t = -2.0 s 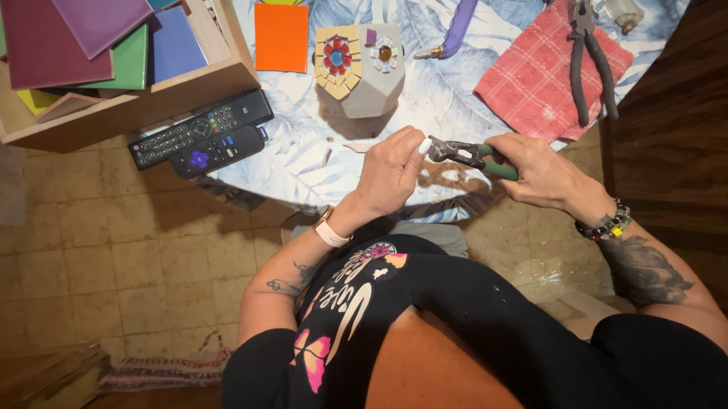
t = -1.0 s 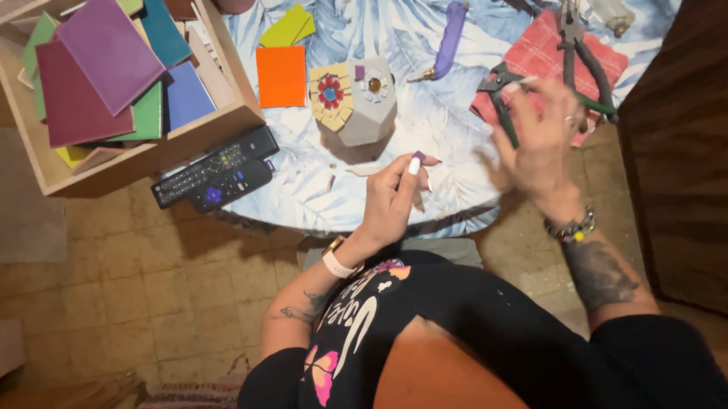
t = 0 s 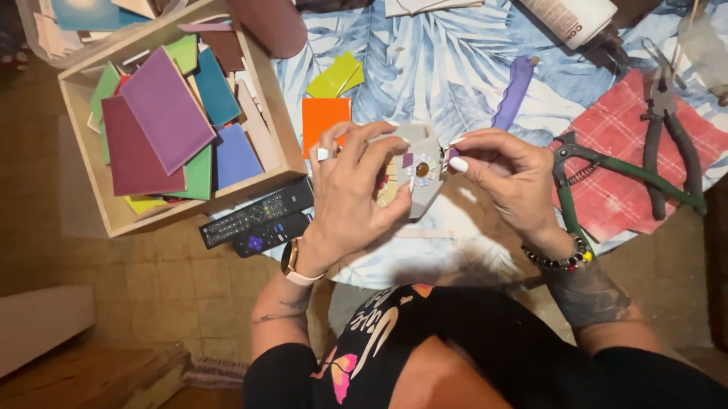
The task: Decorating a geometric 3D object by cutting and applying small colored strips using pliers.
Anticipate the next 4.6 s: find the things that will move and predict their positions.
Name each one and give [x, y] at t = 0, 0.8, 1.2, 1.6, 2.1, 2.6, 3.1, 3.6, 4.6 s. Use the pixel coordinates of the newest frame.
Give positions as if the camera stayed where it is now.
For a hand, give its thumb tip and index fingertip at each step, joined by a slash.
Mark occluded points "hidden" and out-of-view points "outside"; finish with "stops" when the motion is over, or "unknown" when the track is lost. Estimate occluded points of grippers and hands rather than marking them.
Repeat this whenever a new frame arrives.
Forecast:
small purple tile piece: [452, 155] [428, 162] [419, 151] [420, 148] [387, 162] [354, 175] [351, 176] [350, 177] [351, 186]
gray geometric mosaic planter: [407, 170] [400, 170] [390, 172] [383, 176] [376, 181] stops
left hand: [410, 184]/[405, 149] [395, 171]/[399, 148] [375, 176]/[377, 154] [360, 185]/[360, 162] [353, 192]/[344, 167] [351, 196]/[337, 162] [356, 206]/[338, 163] [353, 203]/[336, 164] [350, 204]/[333, 166]
right hand: [458, 162]/[460, 144] [428, 167]/[428, 153] [425, 153]/[423, 140] [421, 153]/[413, 138] [364, 181]/[357, 162] [367, 176]/[352, 166] [364, 177]/[352, 167] [365, 177]/[352, 167] [361, 184]/[349, 165]

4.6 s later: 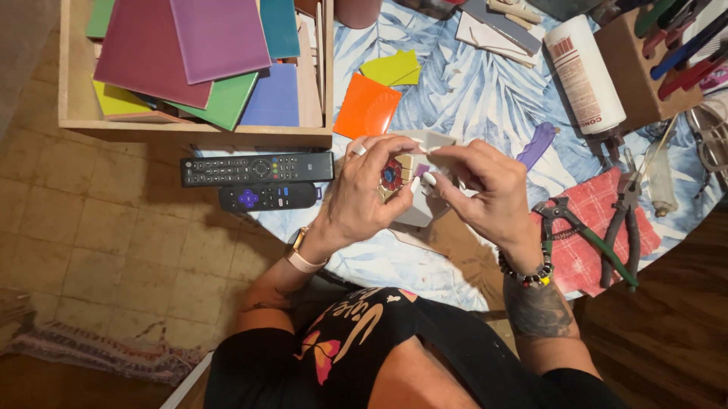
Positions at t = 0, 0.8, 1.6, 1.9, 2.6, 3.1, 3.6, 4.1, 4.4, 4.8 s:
small purple tile piece: [422, 172] hidden [430, 165] [429, 156] [442, 171] [454, 188] [442, 184] [412, 181] [410, 177] [409, 175]
gray geometric mosaic planter: [417, 178] [426, 175] [420, 192] [417, 186] [422, 190] [423, 199] [420, 199] [410, 199] stops
left hand: [410, 189]/[414, 146] [417, 221]/[435, 163] [412, 242]/[403, 182] [408, 233]/[398, 164] [414, 231]/[406, 174] [413, 244]/[407, 193] [409, 243]/[401, 188] [392, 243]/[394, 170] [393, 238]/[393, 168] [391, 237]/[392, 168]
right hand: [431, 173]/[433, 151] [454, 155]/[452, 150] [433, 169]/[431, 159] [432, 159]/[428, 149] [438, 178]/[440, 163] [450, 197]/[454, 180] [439, 191]/[440, 172] [411, 185]/[411, 170] [409, 184]/[408, 167] [406, 182]/[405, 165]

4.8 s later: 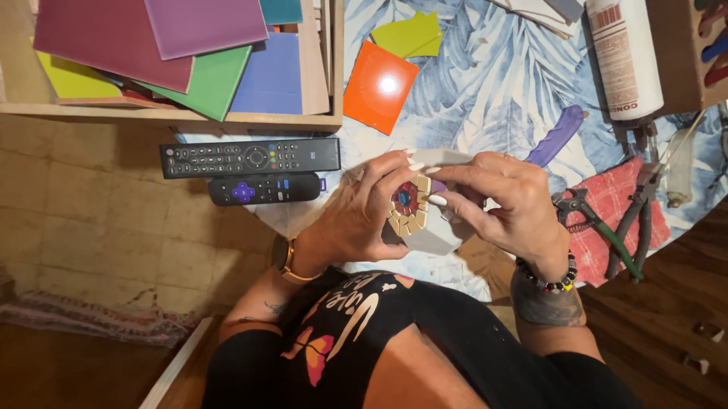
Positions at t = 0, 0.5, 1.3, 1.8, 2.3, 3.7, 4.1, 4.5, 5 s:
small purple tile piece: [439, 186] [462, 187] [499, 188] [509, 185] [507, 180] [435, 197] stops
left hand: [407, 241]/[417, 172] [406, 247]/[408, 169] [415, 257]/[408, 165] [409, 242]/[412, 160] [402, 241]/[411, 157] [405, 246]/[413, 162] stops
right hand: [435, 194]/[435, 175] [513, 152]/[521, 166] [499, 202]/[509, 170] [522, 195]/[511, 166] [528, 190]/[510, 163] [442, 198]/[439, 187] [439, 204]/[462, 188] [440, 201]/[457, 189] [446, 199]/[461, 190]

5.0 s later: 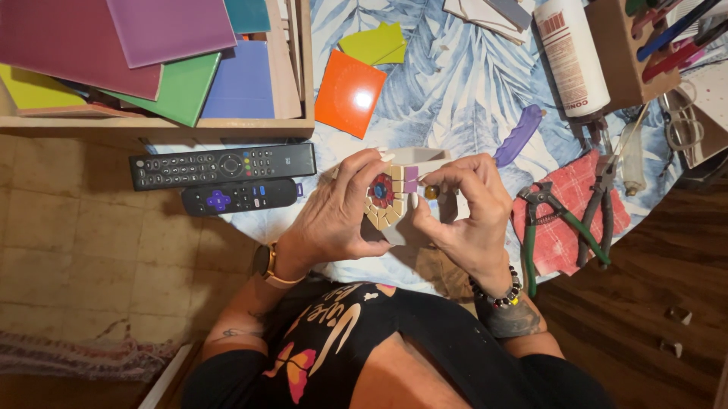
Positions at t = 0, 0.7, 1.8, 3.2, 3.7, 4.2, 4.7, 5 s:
right hand: [419, 192]/[432, 181] [415, 197]/[429, 183] [413, 195]/[412, 181] [434, 192]/[433, 179] [430, 190]/[430, 172] [432, 195]/[431, 181] stops

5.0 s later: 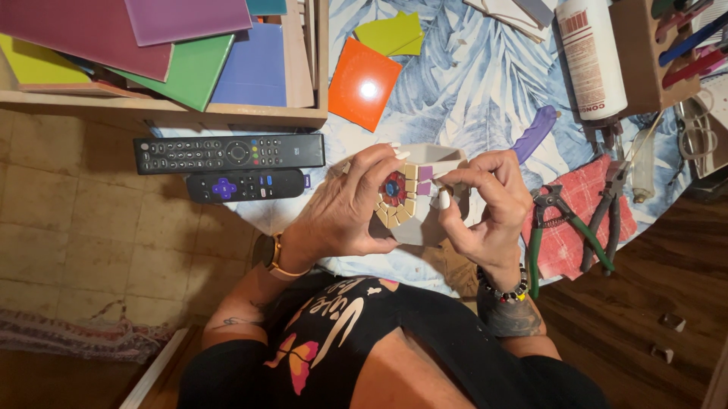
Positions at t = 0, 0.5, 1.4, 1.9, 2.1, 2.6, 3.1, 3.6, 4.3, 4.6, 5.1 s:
small purple tile piece: [423, 189] [424, 187] [424, 189] [422, 189] [422, 191] [422, 197] [425, 191] [427, 178] [428, 157] stops
gray geometric mosaic planter: [420, 194] [421, 194] [423, 194] [426, 187] [427, 184] [425, 188] [426, 188] [428, 192] [432, 181] [432, 181] [427, 175]
left hand: [393, 238]/[403, 160] [394, 239]/[405, 158] [394, 241]/[404, 161] [402, 241]/[403, 158] [400, 237]/[407, 159] [398, 239]/[410, 162] [398, 236]/[410, 157] [411, 251]/[404, 152] [401, 231]/[409, 133] [405, 227]/[405, 140] [405, 227]/[402, 150]
right hand: [444, 196]/[445, 180] [432, 196]/[446, 181] [433, 198]/[448, 176] [447, 216]/[454, 184] [443, 209]/[448, 177] [440, 220]/[442, 184] [445, 219]/[447, 183] [475, 227]/[490, 184] [434, 238]/[482, 132] [434, 237]/[480, 132] [431, 232]/[452, 139]

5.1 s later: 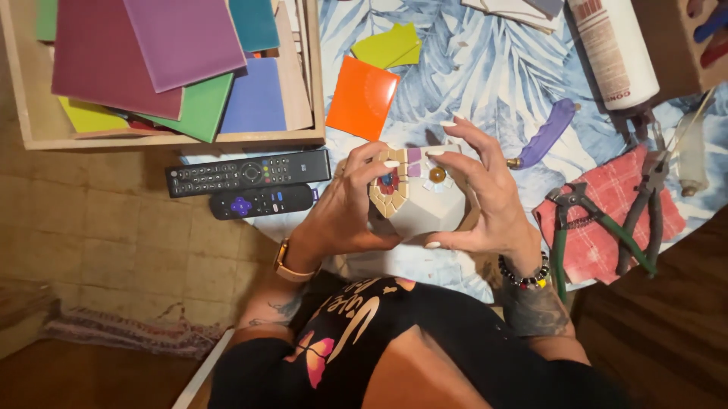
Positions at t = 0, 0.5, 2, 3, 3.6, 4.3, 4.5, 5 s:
small purple tile piece: [414, 169] [411, 175] [412, 176] [411, 173] [414, 176] [407, 183] stops
gray geometric mosaic planter: [417, 191] [412, 194] [416, 198] [415, 197] [417, 200] [413, 206] stops
small black remote with purple pad: [262, 202] [262, 202] [262, 202] [262, 202] [293, 217] [330, 207] stops
left hand: [406, 240]/[393, 168] [399, 244]/[392, 172] [401, 245]/[391, 172] [338, 233]/[322, 199] [307, 231]/[303, 206] [349, 221]/[340, 194] [349, 225]/[338, 193] [348, 227]/[336, 194]
right hand: [420, 247]/[436, 156] [412, 252]/[424, 161] [417, 255]/[447, 140] [421, 251]/[447, 142] [422, 251]/[452, 145] [418, 258]/[443, 153] stops

